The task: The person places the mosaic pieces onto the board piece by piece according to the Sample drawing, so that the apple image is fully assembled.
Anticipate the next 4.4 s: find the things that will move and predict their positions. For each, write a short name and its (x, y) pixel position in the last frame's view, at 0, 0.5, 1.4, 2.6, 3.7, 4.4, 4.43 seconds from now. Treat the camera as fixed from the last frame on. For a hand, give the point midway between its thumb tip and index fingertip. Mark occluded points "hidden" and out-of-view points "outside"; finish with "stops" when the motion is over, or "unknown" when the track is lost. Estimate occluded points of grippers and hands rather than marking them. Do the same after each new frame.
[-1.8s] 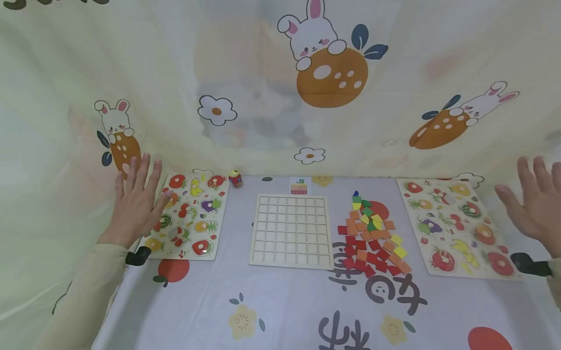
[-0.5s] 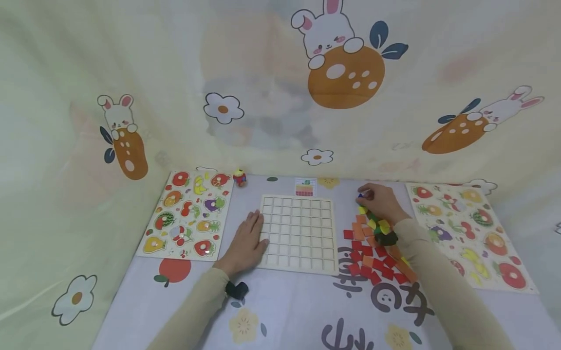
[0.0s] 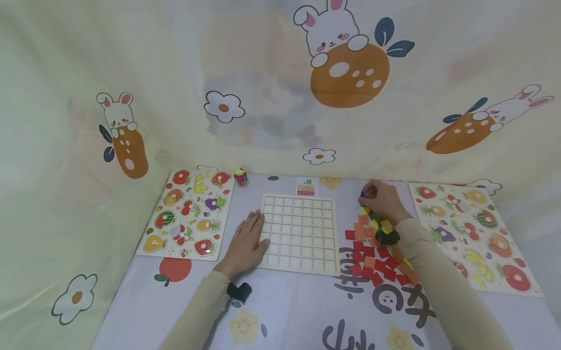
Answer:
blue half-round mosaic piece: (363, 194) (353, 186) (291, 206) (287, 211) stops
right hand: (368, 195) (359, 186) (298, 206) (314, 200) (383, 208) (381, 200) (382, 198)

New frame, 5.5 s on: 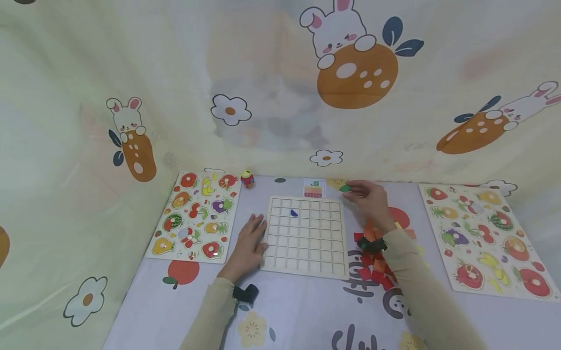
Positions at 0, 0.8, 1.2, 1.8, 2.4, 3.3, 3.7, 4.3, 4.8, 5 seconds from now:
green quarter-circle mosaic piece: (345, 189) (306, 204) stops
green square mosaic piece: (374, 205) (374, 205) (374, 205) (374, 205) (375, 205) (376, 205) (378, 198) (346, 196) (320, 203) (317, 205)
right hand: (352, 188) (313, 202) (314, 203) (315, 203) (360, 193) (383, 204) (380, 195) (353, 196) (328, 201) (326, 203)

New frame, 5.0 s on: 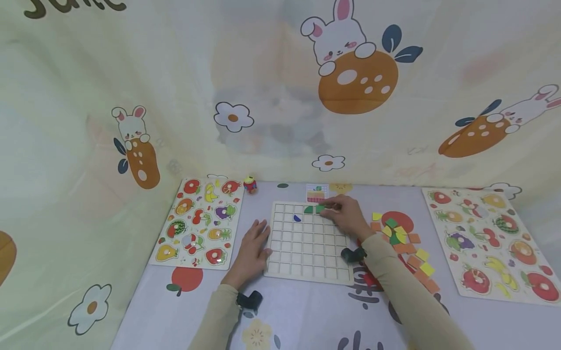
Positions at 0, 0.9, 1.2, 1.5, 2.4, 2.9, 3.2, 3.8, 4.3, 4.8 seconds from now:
right hand: (329, 207) (328, 208) (328, 208) (330, 207) (391, 218) (394, 225) (395, 228) (398, 238) stops

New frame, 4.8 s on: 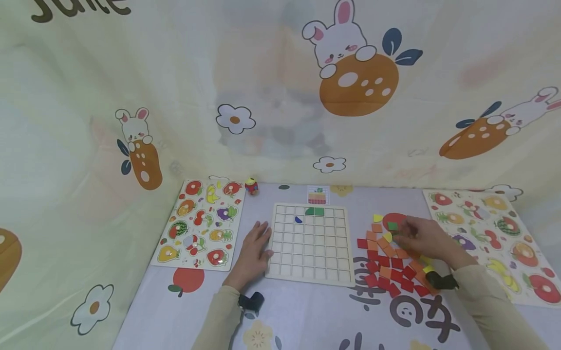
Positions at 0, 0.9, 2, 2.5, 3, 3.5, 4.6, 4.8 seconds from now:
green quarter-circle mosaic piece: (397, 236) (372, 212) (322, 220) stops
green square mosaic piece: (393, 227) (393, 227) (393, 227) (393, 227) (393, 227) hidden (392, 221) (389, 214)
right hand: (399, 237) (375, 211) (329, 219) (328, 218) (331, 214) (381, 213) (397, 218) (392, 212)

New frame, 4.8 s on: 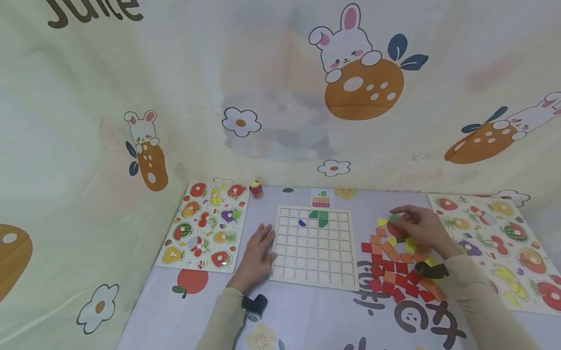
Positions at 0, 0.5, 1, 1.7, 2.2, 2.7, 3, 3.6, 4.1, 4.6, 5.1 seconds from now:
green square mosaic piece: (394, 218) (365, 212) (330, 212) (314, 222) stops
yellow square mosaic piece: (382, 222) (382, 222) (382, 222) (382, 222) (382, 222) (382, 222) (382, 222) (382, 222) (379, 217) (366, 209) (336, 211)
right hand: (397, 216) (373, 210) (340, 211) (322, 222) (323, 221) (341, 214) (375, 217) (387, 220) (384, 213) (369, 205) (343, 208)

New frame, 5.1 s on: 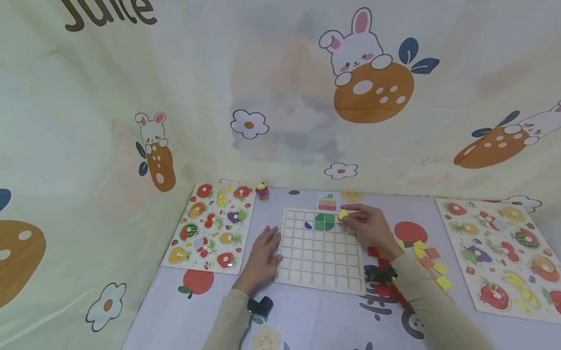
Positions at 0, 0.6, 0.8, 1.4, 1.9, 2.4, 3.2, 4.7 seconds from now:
yellow square mosaic piece: (343, 214) (305, 220) (297, 224) (289, 231) stops
right hand: (349, 211) (314, 219) (305, 223) (298, 230) (299, 228) (314, 224) (423, 242) (444, 252)

